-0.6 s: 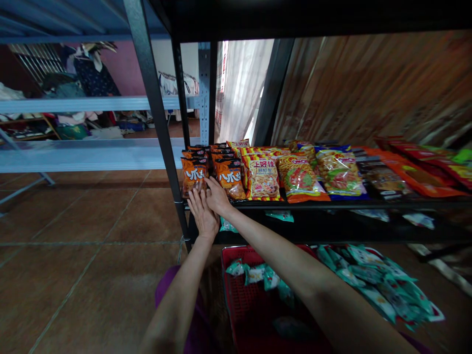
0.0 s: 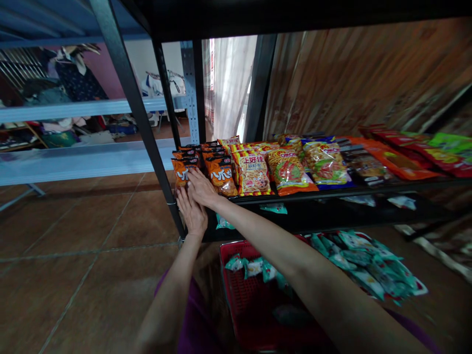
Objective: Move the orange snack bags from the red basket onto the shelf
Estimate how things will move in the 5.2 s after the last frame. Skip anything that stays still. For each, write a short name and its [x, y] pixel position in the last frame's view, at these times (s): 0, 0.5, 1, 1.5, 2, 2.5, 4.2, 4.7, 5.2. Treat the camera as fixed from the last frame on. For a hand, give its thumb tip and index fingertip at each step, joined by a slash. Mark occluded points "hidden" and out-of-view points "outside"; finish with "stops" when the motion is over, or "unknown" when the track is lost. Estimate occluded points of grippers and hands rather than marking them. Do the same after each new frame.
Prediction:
left hand: [201, 201]/[188, 187] [193, 210]/[188, 195] [217, 198]/[213, 185] [217, 185]/[206, 174] [214, 183]/[204, 173] [214, 178]/[209, 175] [212, 175]/[204, 171] stops
right hand: [189, 183]/[185, 175] [226, 179]/[217, 168] [231, 190]/[227, 178] [226, 185]/[225, 173] [223, 184]/[227, 172] [222, 177]/[224, 174] [216, 161]/[221, 161] [216, 159]/[219, 160] unknown

